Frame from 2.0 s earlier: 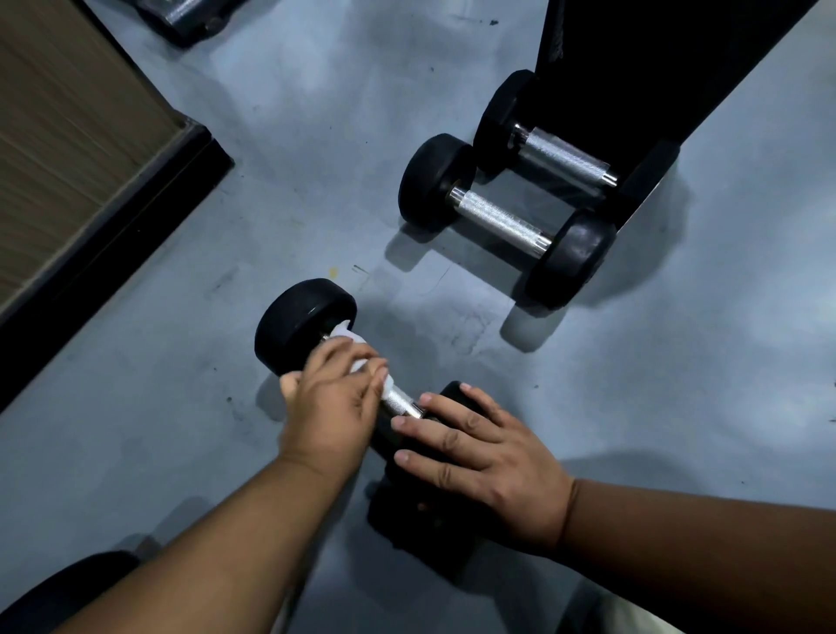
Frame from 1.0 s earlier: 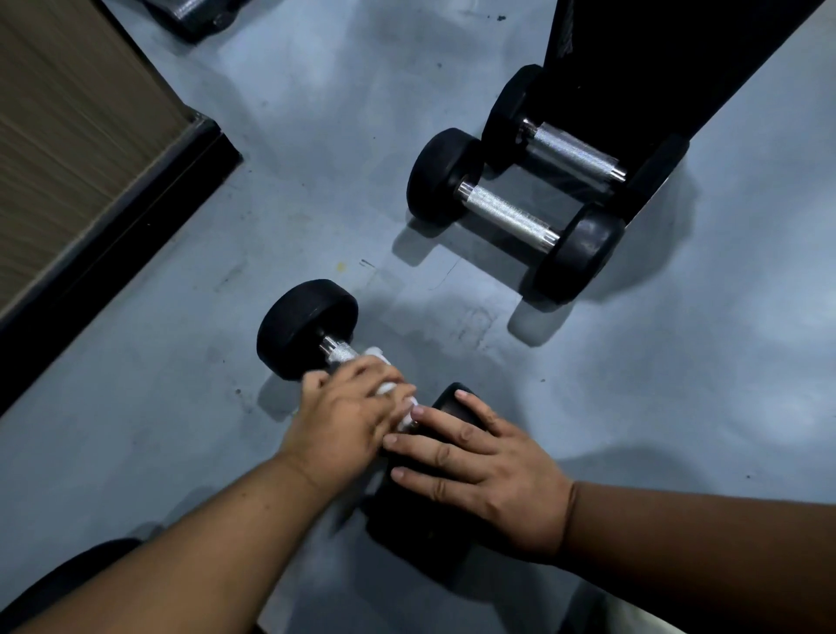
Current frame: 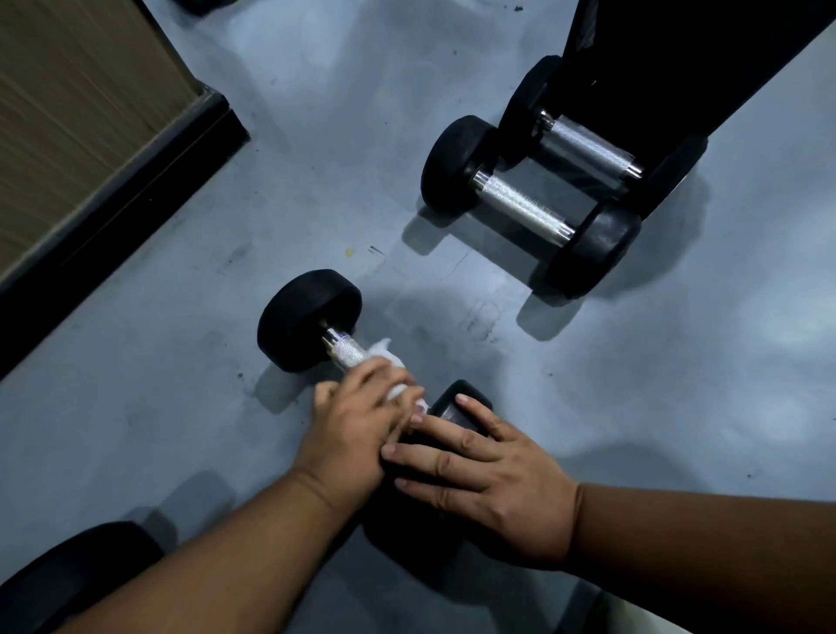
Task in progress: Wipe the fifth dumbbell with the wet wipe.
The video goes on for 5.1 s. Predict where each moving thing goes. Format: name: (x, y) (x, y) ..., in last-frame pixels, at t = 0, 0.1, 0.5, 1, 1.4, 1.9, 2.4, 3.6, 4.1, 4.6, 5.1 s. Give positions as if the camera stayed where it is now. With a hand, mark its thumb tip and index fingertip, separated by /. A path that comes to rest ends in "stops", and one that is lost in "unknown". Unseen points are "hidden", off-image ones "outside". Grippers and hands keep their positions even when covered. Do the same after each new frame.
white wet wipe: (389, 366) (389, 368) (392, 375) (349, 363) (348, 356) (382, 378) (349, 358) (347, 376) (362, 395) (325, 395) (278, 425)
round black dumbbell with chrome handle: (374, 376) (372, 377) (371, 380) (363, 395) (364, 393) (363, 394) (359, 400) (353, 399) (353, 407) (342, 416) (320, 441)
left hand: (410, 403)/(416, 394) (406, 401)/(412, 394) (406, 395)/(409, 396) (366, 379)/(372, 377) (369, 384)/(373, 383) (388, 434)/(403, 416) (357, 384)/(366, 376) (359, 384)/(364, 376) (375, 417)/(370, 398) (360, 445)/(344, 448) (326, 477)/(317, 480)
right hand: (436, 483)/(400, 463) (436, 486)/(398, 468) (434, 488)/(396, 473) (417, 494)/(401, 456) (418, 492)/(401, 453) (424, 493)/(397, 459) (425, 493)/(390, 466) (436, 488)/(395, 490) (401, 368)/(377, 357) (384, 445)/(328, 404) (343, 465)/(290, 423)

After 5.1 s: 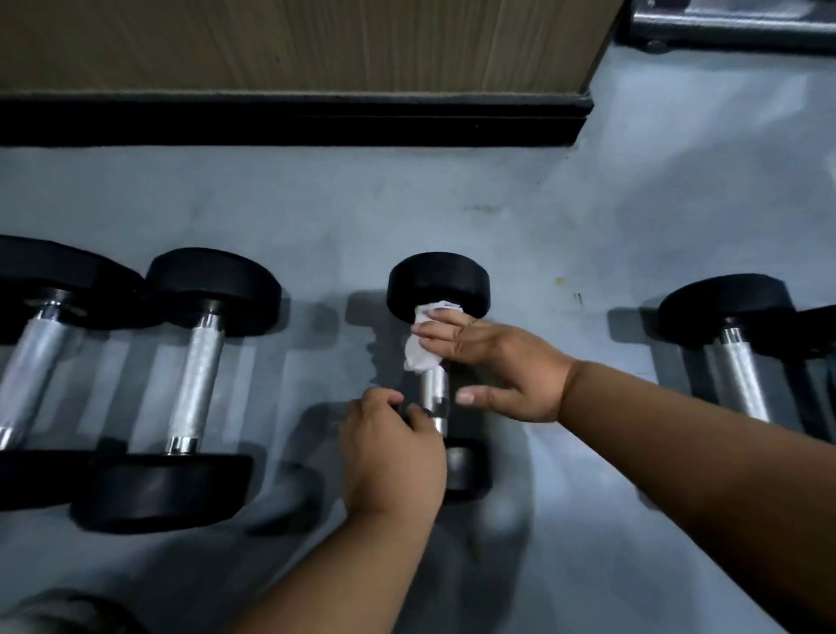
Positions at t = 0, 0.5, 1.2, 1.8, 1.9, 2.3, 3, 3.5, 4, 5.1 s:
white wet wipe: (426, 336) (413, 351) (409, 339) (403, 376) (402, 343) (396, 338) (387, 381) (384, 336) (396, 344) (354, 334)
round black dumbbell with chrome handle: (434, 375) (419, 372) (415, 371) (411, 370) (411, 369) (406, 371) (399, 371) (396, 372) (396, 368) (361, 364)
left hand: (412, 401)/(399, 396) (395, 392)/(379, 386) (393, 402)/(386, 410) (384, 401)/(383, 419) (383, 404)/(382, 419) (371, 407)/(373, 417) (357, 414)/(362, 419) (351, 418)/(354, 424) (399, 408)/(396, 404) (351, 413)/(327, 438)
right hand: (443, 407)/(425, 343) (425, 425)/(408, 364) (432, 399)/(414, 354) (422, 436)/(400, 389) (423, 388)/(405, 355) (414, 378)/(398, 348) (411, 406)/(389, 375) (407, 374)/(391, 346) (406, 395)/(390, 371) (373, 366)/(361, 343)

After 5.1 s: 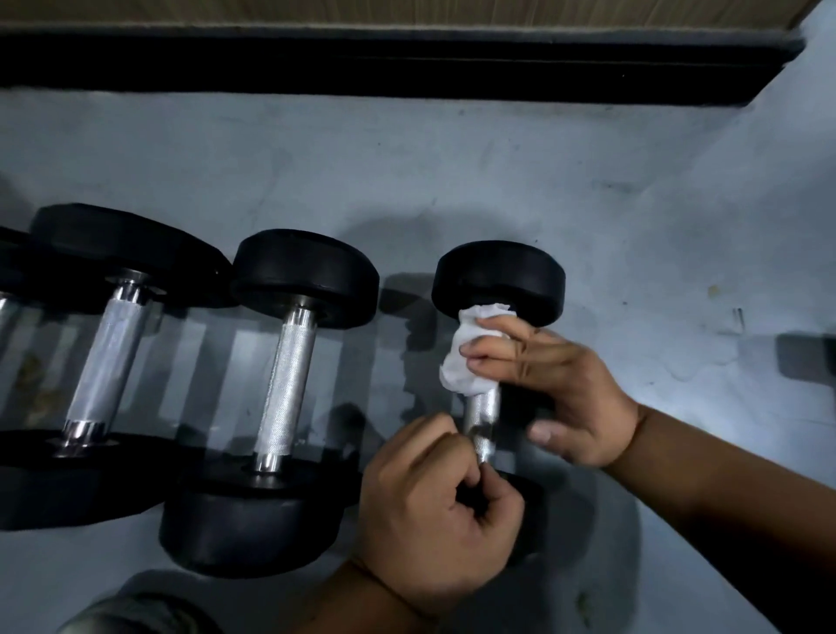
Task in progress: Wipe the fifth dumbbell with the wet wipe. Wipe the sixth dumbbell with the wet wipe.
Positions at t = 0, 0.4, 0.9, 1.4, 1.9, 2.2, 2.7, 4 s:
white wet wipe: (472, 349) (466, 352) (464, 377) (452, 396) (423, 387) (420, 396) (417, 364) outside
round black dumbbell with chrome handle: (483, 392) (478, 394) (472, 393) (464, 389) (443, 385) (440, 385) (443, 377) (434, 303)
left hand: (472, 455)/(448, 488) (458, 452)/(435, 486) (443, 447)/(422, 484) (510, 447)/(491, 481) (471, 450)/(433, 491) (458, 452)/(438, 479) (438, 443)/(417, 475) outside
right hand: (506, 402)/(471, 355) (502, 412)/(468, 359) (490, 476)/(453, 406) (477, 509)/(438, 445) (466, 447)/(426, 389) (453, 506)/(412, 434) (428, 389)/(419, 382) outside

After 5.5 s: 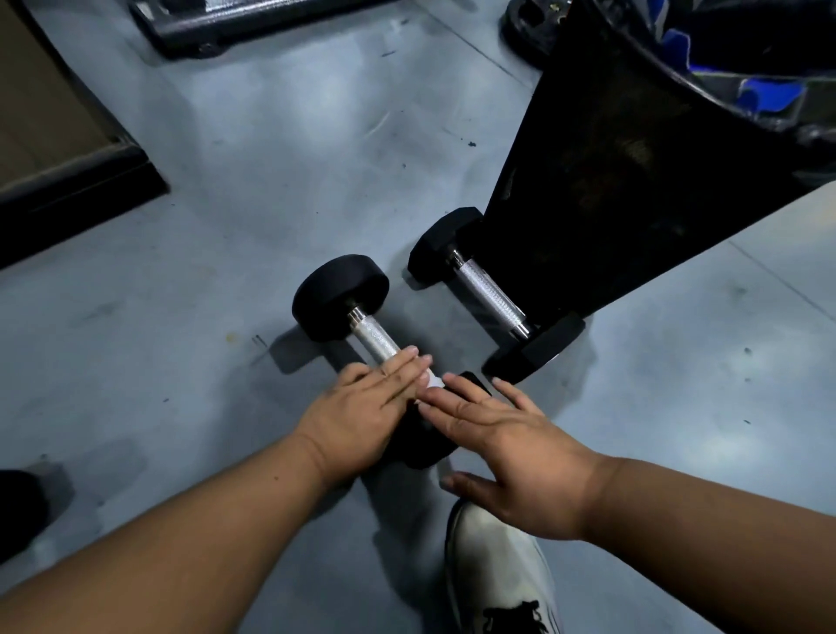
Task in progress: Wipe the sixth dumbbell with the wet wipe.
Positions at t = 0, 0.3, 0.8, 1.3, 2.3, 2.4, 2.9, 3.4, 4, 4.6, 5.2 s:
white wet wipe: (432, 382) (425, 381) (411, 371) (385, 332) (388, 343) (383, 338) (417, 386) (398, 356) (413, 386) (401, 365) (398, 365)
round black dumbbell with chrome handle: (385, 350) (379, 352) (378, 351) (380, 352) (380, 354) (380, 357) (375, 359) stops
left hand: (394, 400)/(416, 366) (389, 411)/(410, 371) (376, 388)/(387, 346) (372, 362)/(373, 327) (370, 366)/(382, 336) (378, 375)/(386, 342) (389, 414)/(412, 384) (373, 379)/(383, 351) (377, 413)/(403, 376) (394, 379)/(391, 364) (372, 368)/(386, 358)
right hand: (439, 479)/(411, 396) (441, 493)/(408, 401) (441, 493)/(409, 402) (445, 489)/(410, 399) (440, 503)/(401, 409) (441, 503)/(402, 408) (438, 510)/(397, 411) (437, 508)/(392, 416) stops

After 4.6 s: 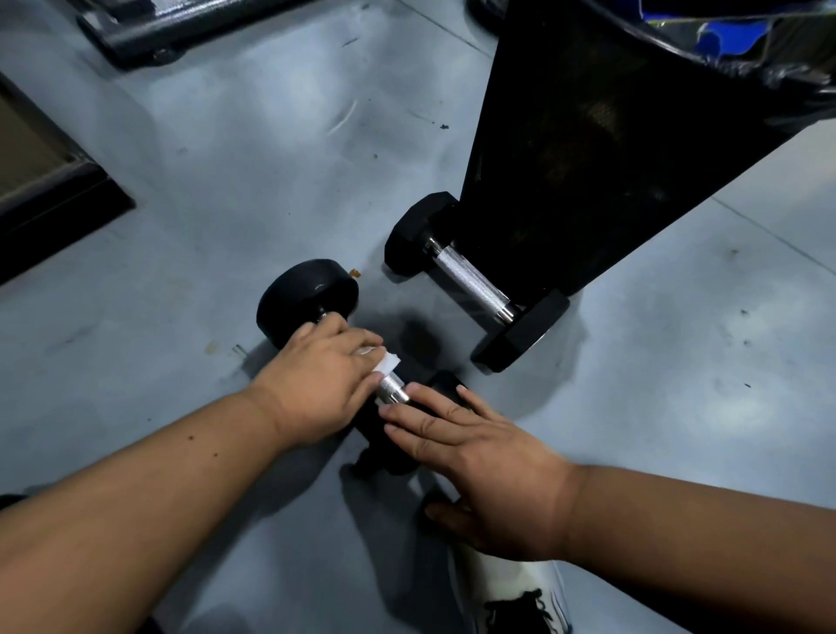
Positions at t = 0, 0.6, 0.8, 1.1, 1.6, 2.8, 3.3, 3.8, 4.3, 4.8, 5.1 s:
white wet wipe: (384, 362) (382, 362) (376, 354) (367, 342) (386, 375) (383, 372) (382, 379) (376, 377) (337, 346) (335, 352) (336, 361)
round black dumbbell with chrome handle: (366, 359) (366, 362) (365, 361) (363, 363) (360, 361) (358, 363) (353, 366) (350, 368) (345, 378) (340, 380) (337, 381)
left hand: (376, 378)/(375, 362) (354, 368)/(370, 356) (369, 412)/(395, 381) (365, 383)/(380, 348) (369, 405)/(399, 374) (371, 396)/(396, 374) (380, 402)/(398, 385) (362, 387)/(380, 369) (331, 366)/(348, 349) (337, 381)/(356, 359) (327, 380)/(348, 363)
right hand: (430, 507)/(376, 422) (431, 508)/(377, 422) (431, 511)/(377, 421) (429, 513)/(375, 424) (428, 516)/(374, 427) (427, 521)/(372, 432) (416, 533)/(364, 440) (414, 539)/(361, 451) (436, 515)/(390, 424) (435, 519)/(385, 433) (432, 530)/(380, 440)

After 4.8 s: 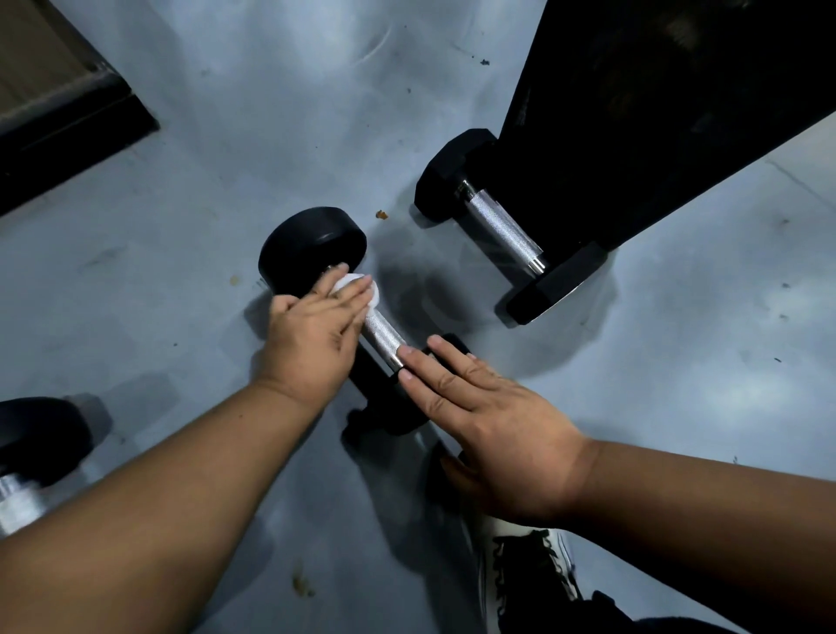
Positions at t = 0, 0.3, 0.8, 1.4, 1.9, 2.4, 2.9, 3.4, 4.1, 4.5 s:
white wet wipe: (361, 289) (361, 297) (360, 298) (392, 340) (363, 307) (346, 297) (355, 319) (360, 348) (323, 327) (323, 330)
round black dumbbell with chrome handle: (366, 315) (363, 316) (363, 319) (360, 319) (356, 322) (353, 330) (349, 335) (331, 345) (324, 354) (323, 356)
left hand: (362, 317)/(381, 298) (352, 315)/(373, 301) (357, 328)/(379, 307) (363, 350)/(391, 328) (346, 322)/(368, 304) (337, 323)/(358, 301) (350, 338)/(368, 318) (346, 363)/(367, 347) (317, 349)/(336, 325) (317, 355)/(337, 331)
right hand: (453, 454)/(408, 370) (449, 464)/(403, 376) (446, 470)/(401, 380) (446, 474)/(398, 382) (445, 481)/(394, 397) (443, 495)/(390, 409) (438, 502)/(383, 419) (442, 504)/(383, 414) (438, 514)/(372, 428) (435, 520)/(366, 433)

